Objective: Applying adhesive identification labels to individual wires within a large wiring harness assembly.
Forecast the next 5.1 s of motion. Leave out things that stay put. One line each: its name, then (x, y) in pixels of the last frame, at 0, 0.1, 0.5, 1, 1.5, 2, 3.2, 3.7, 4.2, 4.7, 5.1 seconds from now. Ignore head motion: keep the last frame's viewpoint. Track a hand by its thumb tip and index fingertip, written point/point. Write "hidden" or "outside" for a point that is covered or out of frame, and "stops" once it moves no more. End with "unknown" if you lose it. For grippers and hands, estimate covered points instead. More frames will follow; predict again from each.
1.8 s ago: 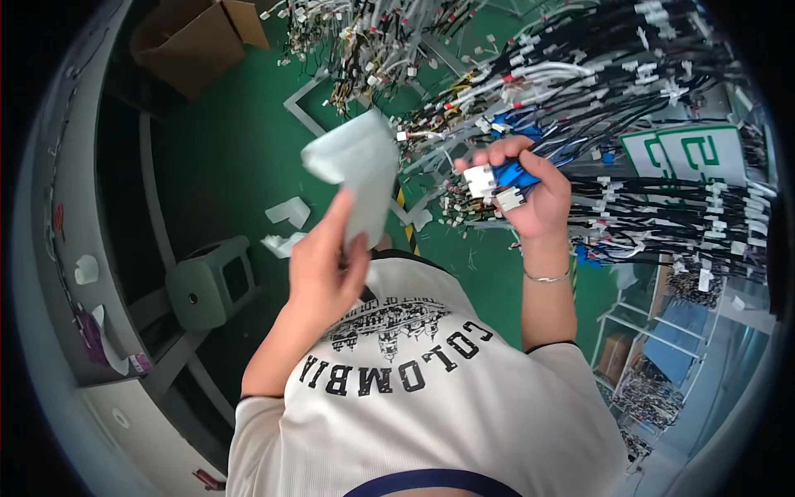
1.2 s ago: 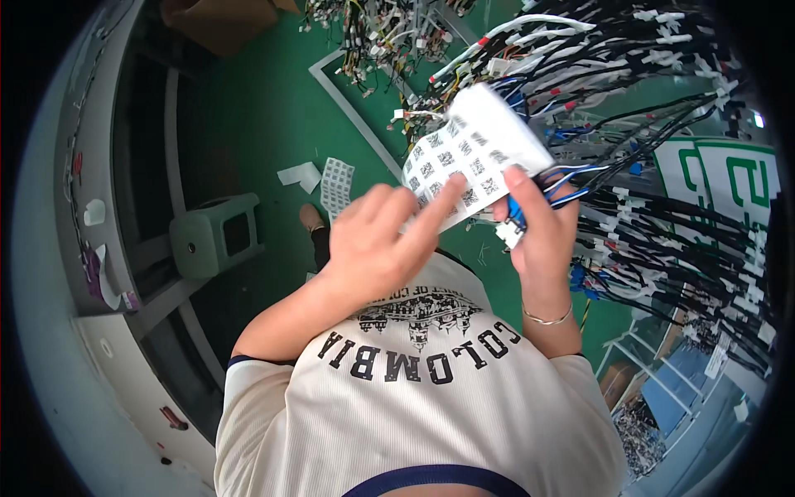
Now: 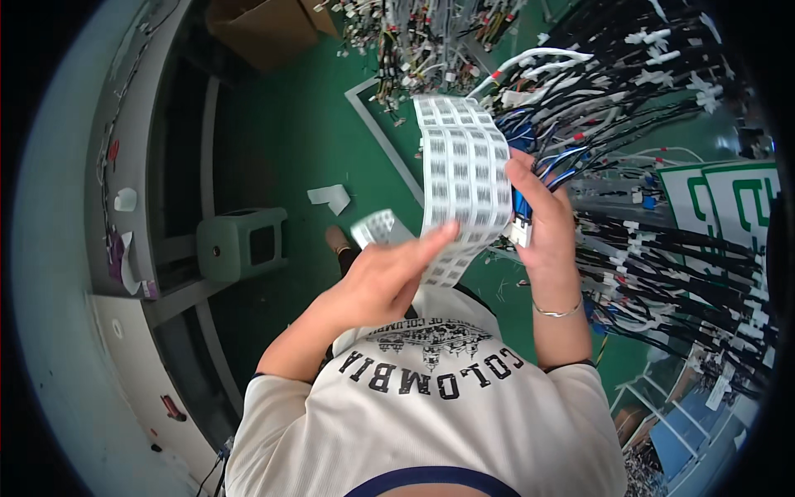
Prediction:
long strip of QR code labels: (462, 186) (470, 175) (465, 185) (465, 211) (470, 172) (467, 169) (463, 157) (456, 175) (448, 196) stops
bunch of black wires with blue and white connectors: (553, 171) (562, 171) (557, 201) (564, 207) (559, 218) (560, 218) (547, 191) (554, 195) (548, 209) (545, 207) (543, 203)
left hand: (411, 269)/(450, 223) (399, 290)/(455, 256) (445, 147)/(395, 79) (451, 204)/(416, 136) (472, 207)/(489, 187) (474, 210)/(486, 192) (474, 254)/(479, 237) (437, 212)/(441, 205) (426, 241)/(446, 236) (423, 236)/(446, 234) (432, 241)/(448, 234)
right hand: (511, 156)/(494, 145) (511, 167)/(500, 155) (486, 213)/(490, 203) (499, 214)/(494, 210) (494, 220)/(493, 205) (488, 221)/(494, 204) (499, 179)/(493, 170) (484, 208)/(480, 218) (476, 217)/(489, 240) (475, 220)/(477, 222) (476, 217)/(474, 217)

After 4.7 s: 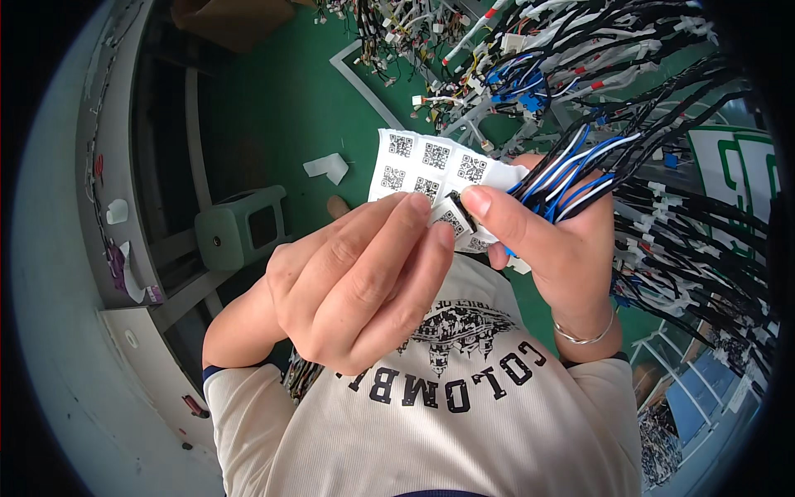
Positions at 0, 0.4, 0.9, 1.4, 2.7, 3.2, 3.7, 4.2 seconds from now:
long strip of QR code labels: (429, 170) (429, 164) (437, 166) (433, 172) (486, 248) (481, 271) (461, 288) (442, 266)
bunch of black wires with blue and white connectors: (565, 174) (562, 168) (569, 157) (554, 163) (582, 174) (594, 198) (588, 190) (587, 182)
left hand: (408, 220)/(433, 222) (420, 225)/(438, 219) (408, 270)/(392, 196) (459, 201)/(451, 162) (503, 226)/(494, 188) (500, 215)/(499, 202) (489, 229)/(501, 218) (408, 214)/(390, 182)
right hand: (472, 195)/(476, 196) (474, 190)/(473, 190) (480, 168)/(488, 192) (466, 211)/(471, 189) (555, 173)/(526, 151) (603, 159)/(553, 177) (571, 219)/(547, 176) (522, 206)/(518, 166)

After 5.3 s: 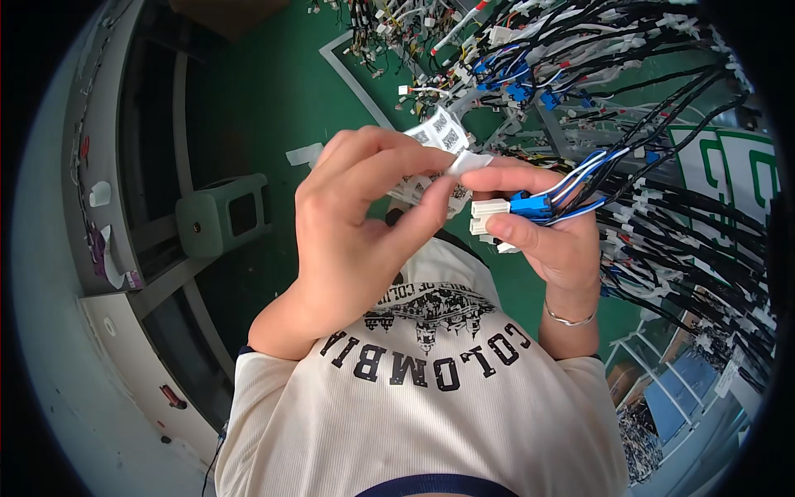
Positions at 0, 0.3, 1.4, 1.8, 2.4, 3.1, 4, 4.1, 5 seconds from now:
long strip of QR code labels: (437, 149) (451, 188) (454, 198) (420, 158) (391, 178) stops
left hand: (429, 188)/(437, 163) (439, 187)/(445, 177) (441, 218)/(442, 196) (371, 156)/(363, 140) (440, 243)/(460, 243) (439, 232)/(451, 238) (439, 235)/(450, 234) (440, 235)/(451, 234) (433, 232)/(450, 232)
right hand: (491, 226)/(475, 177) (500, 230)/(480, 193) (511, 243)/(482, 205) (489, 222)/(471, 187) (503, 233)/(464, 192) (503, 226)/(458, 190) stops

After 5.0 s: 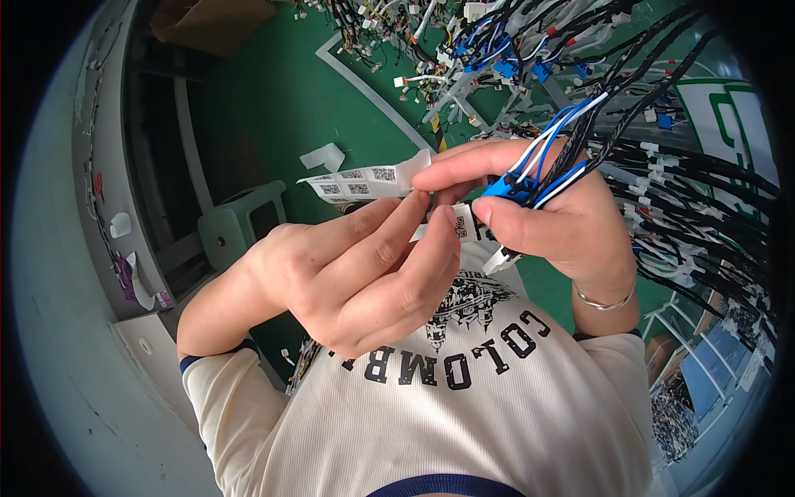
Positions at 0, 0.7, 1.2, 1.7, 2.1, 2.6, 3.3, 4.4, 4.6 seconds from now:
long strip of QR code labels: (365, 181) (365, 167) (383, 155) (403, 270) (381, 222) (355, 163) (397, 159) (467, 188) (475, 165)
bunch of black wires with blue and white connectors: (556, 155) (553, 146) (548, 134) (540, 118) (548, 120) (552, 135) (559, 146) (556, 133) (557, 135)
left hand: (420, 234)/(434, 234) (443, 266)/(439, 221) (384, 157)/(373, 147) (446, 192)/(448, 173) (454, 190)/(456, 175) (452, 200)/(467, 203) (462, 199)/(461, 211) (462, 152)/(425, 96) (469, 188)/(471, 170)
right hand: (486, 218)/(437, 183) (463, 213)/(433, 173) (456, 193)/(440, 156) (536, 155)/(473, 63) (538, 137)/(510, 84) (535, 187)/(522, 158) (574, 183)/(552, 160) (511, 180)/(503, 174) (515, 172)/(506, 166)

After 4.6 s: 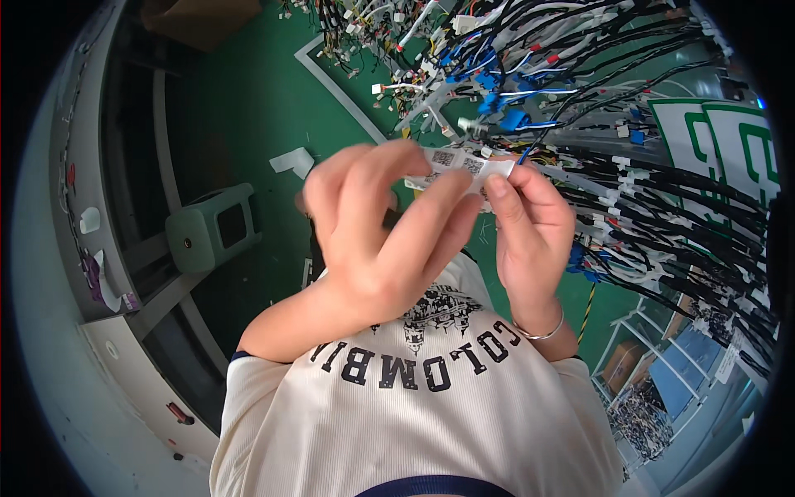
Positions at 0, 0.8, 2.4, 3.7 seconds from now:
long strip of QR code labels: (457, 171) (434, 147) (77, 321) hidden
bunch of black wires with blue and white connectors: (534, 147) (528, 153) (497, 81) (509, 183)
left hand: (446, 195)/(452, 177) (438, 182)/(443, 162) (119, 214)/(117, 215) (441, 212)/(473, 212)
right hand: (492, 181)/(483, 175) (482, 187)/(477, 180) (509, 106)/(500, 88) (511, 241)/(491, 186)

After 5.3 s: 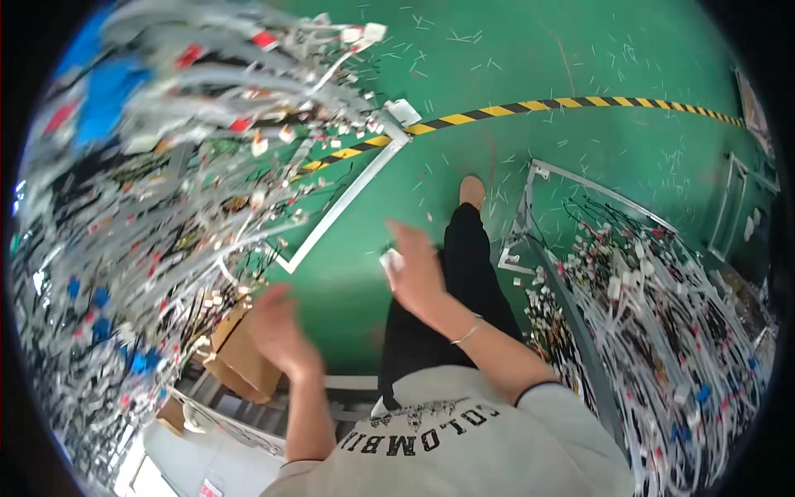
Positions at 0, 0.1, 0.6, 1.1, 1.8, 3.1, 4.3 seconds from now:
small white backing sheet with one QR label: (402, 113) (402, 113) (399, 109) (439, 167) (275, 449) (270, 427) hidden
left hand: (296, 304)/(289, 287) (383, 251)/(380, 235) (412, 130)/(409, 124) (429, 172)/(425, 160) (259, 438)/(244, 424) (254, 416)/(255, 413) (239, 431)/(238, 427)
right hand: (396, 262)/(397, 234) (453, 252)/(469, 230) (505, 262)/(527, 240) (453, 201)/(458, 175) (279, 423)/(266, 406) (244, 367)/(234, 354) (162, 448)/(163, 449)

